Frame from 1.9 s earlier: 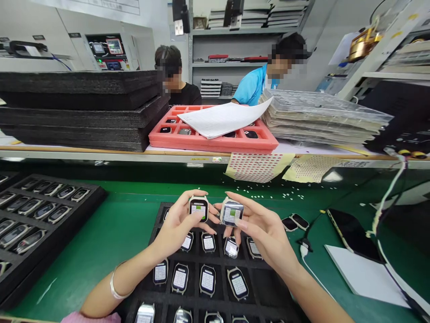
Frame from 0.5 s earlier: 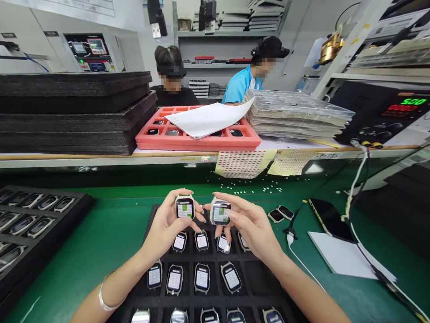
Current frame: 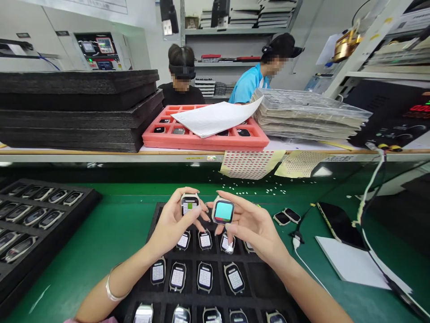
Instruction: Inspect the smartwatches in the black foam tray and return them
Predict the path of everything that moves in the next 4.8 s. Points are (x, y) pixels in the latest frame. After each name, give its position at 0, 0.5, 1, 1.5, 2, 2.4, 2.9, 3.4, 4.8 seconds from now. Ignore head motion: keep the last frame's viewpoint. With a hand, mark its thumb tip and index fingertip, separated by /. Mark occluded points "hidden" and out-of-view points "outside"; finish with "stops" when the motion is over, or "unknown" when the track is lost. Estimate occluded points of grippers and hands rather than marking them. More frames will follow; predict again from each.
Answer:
silver smartwatch: (190, 205) (195, 207) (203, 217) stops
silver smartwatch: hidden hidden (165, 242) (165, 242) (165, 242) (161, 239) (185, 196) (204, 205) (202, 210)
silver smartwatch: hidden hidden (242, 215) (243, 215) (243, 216) (242, 214) (237, 185) (228, 197) (231, 214)
left hand: (200, 207)/(199, 192) (209, 220)/(201, 188) (209, 225)/(208, 215) (188, 228)/(193, 215) (160, 245)/(162, 236) (162, 246)/(162, 234) (181, 201)/(188, 189) (209, 210)/(211, 206) (204, 207)/(211, 201)
right hand: (227, 223)/(220, 190) (220, 218)/(215, 197) (230, 216)/(224, 205) (223, 219)/(220, 211) (242, 222)/(241, 211) (241, 218)/(241, 208) (240, 194)/(237, 176) (228, 207)/(226, 180) (240, 205)/(226, 196)

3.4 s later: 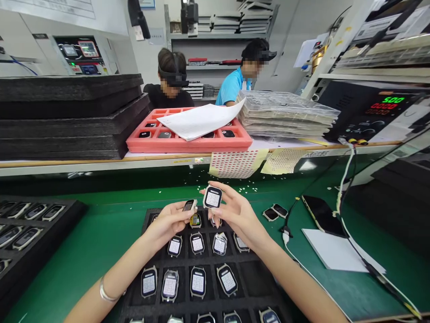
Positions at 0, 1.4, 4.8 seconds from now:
silver smartwatch: (213, 197) (216, 215) hidden
right hand: (213, 208)/(211, 180) (224, 205)/(211, 197) unknown

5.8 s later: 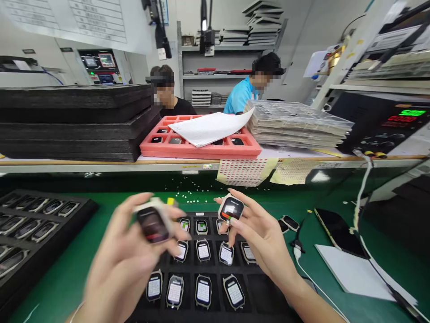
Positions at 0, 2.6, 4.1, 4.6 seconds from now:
silver smartwatch: (231, 210) (224, 219) (223, 223) (219, 226)
right hand: (235, 218)/(231, 188) (231, 216)/(220, 199) (228, 228)/(219, 201) (225, 221)/(213, 206)

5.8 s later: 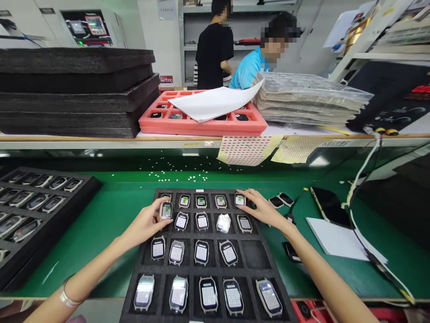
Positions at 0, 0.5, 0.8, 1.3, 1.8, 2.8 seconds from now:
silver smartwatch: (166, 210) (166, 220) (164, 218) hidden hidden hidden
silver smartwatch: (181, 222) (181, 222) (181, 222) (183, 221) (186, 222) (202, 183)
silver smartwatch: (245, 223) (245, 223) (245, 223) (244, 222) (260, 190) (230, 180)
left hand: (171, 218)/(170, 198) (169, 228)/(171, 216) (169, 224)/(168, 213) (176, 226)/(186, 214) (180, 226)/(191, 215) (202, 196)/(209, 179)
right hand: (239, 204)/(236, 191) (247, 228)/(241, 218) (247, 228)/(239, 217) (245, 229)/(240, 219) (249, 197)/(241, 177) (226, 180)/(221, 175)

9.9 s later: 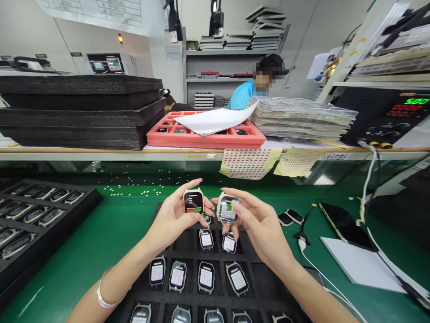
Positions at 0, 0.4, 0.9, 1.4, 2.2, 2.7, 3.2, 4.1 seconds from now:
silver smartwatch: (193, 203) (189, 202) (190, 205) (187, 241) (180, 241) stops
silver smartwatch: (228, 208) (220, 209) (224, 210) (244, 239) (248, 243) (251, 245) hidden hidden
silver smartwatch: (206, 239) (206, 239) (206, 239) (206, 239) (209, 243) (204, 204) (181, 208) (188, 218)
silver smartwatch: (229, 242) (229, 242) (229, 242) (229, 242) (227, 243) (238, 215) (208, 212) (228, 227)
left hand: (206, 211)/(204, 178) (200, 195)/(201, 180) (207, 210)/(199, 179) (189, 249)/(193, 233) (204, 248)/(208, 234) (206, 211)/(204, 199) (195, 225)/(195, 189) (196, 220)/(202, 194)
right hand: (231, 202)/(223, 189) (225, 217)/(217, 189) (222, 225)/(219, 188) (247, 248)/(240, 229) (227, 250)/(225, 241) (243, 218)/(232, 204) (219, 223)/(217, 200) (232, 216)/(225, 205)

